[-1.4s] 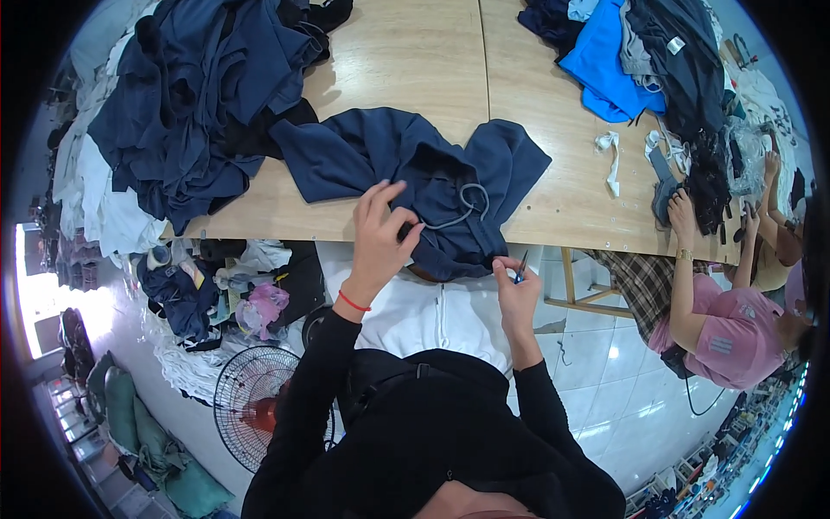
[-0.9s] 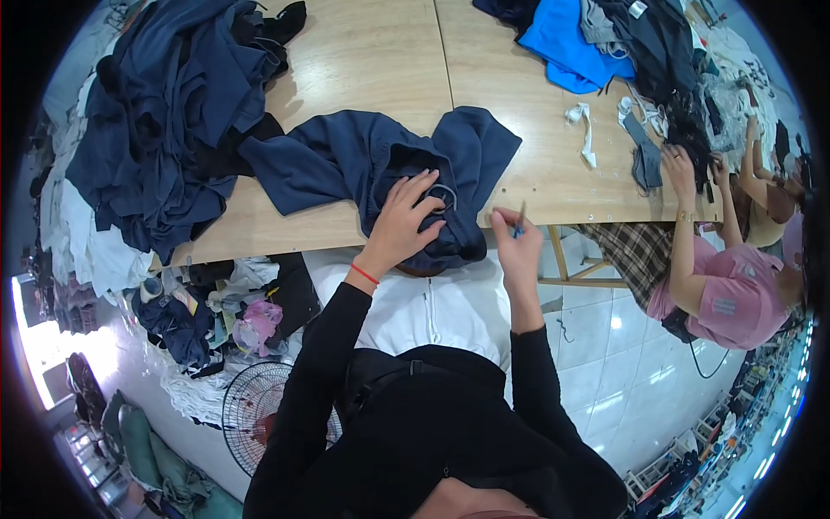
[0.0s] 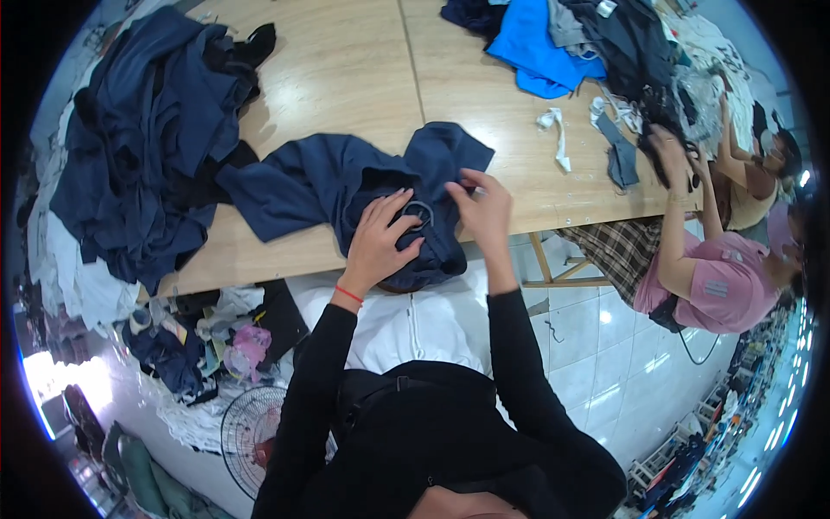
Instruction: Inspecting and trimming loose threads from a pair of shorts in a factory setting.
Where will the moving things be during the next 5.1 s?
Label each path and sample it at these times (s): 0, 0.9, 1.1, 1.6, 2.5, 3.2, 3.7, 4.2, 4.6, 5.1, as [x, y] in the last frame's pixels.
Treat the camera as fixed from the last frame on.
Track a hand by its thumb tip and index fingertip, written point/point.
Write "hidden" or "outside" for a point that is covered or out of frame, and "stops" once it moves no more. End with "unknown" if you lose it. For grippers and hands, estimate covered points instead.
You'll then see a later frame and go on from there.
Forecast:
navy drawstring shorts: [376, 195] [390, 200] [399, 197] [396, 202] [398, 233] [398, 209] [386, 205] [386, 204] [387, 206] [434, 242]
blue-handled thread snips: [472, 192] [519, 185] [582, 201] [446, 256] [465, 246] [508, 178] [485, 176] [483, 181] [482, 181] [587, 223]
left hand: [417, 241]/[416, 225] [403, 239]/[403, 223] [409, 239]/[409, 224] [356, 175]/[376, 162] [262, 200]/[258, 178] [274, 142]/[272, 126] [314, 168]/[307, 161] [312, 170]/[307, 163] [316, 169]/[310, 163] [203, 239]/[199, 223]
right hand: [456, 186]/[466, 176] [514, 185]/[517, 188] [573, 197]/[575, 200] [436, 258]/[441, 257] [454, 246]/[470, 233] [502, 177]/[510, 173] [474, 173]/[484, 171] [474, 175]/[484, 174] [473, 175]/[485, 170] [555, 217]/[565, 192]

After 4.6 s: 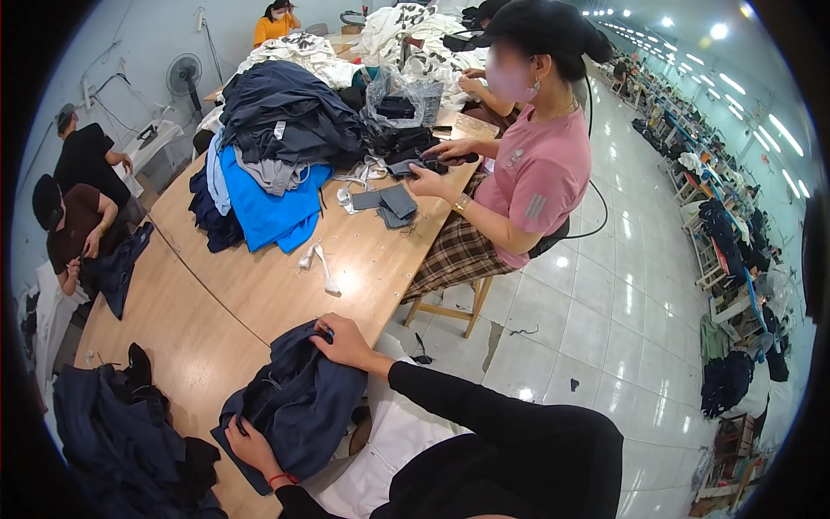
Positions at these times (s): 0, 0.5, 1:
navy drawstring shorts: [296, 405] [283, 419] [182, 387]
blue-handled thread snips: [324, 335] [346, 319] [306, 245]
left hand: [240, 419]/[235, 418] [198, 498]/[192, 493] [166, 473]/[147, 462]
right hand: [315, 337]/[318, 326] [326, 339]/[311, 324] [271, 261]/[263, 228]

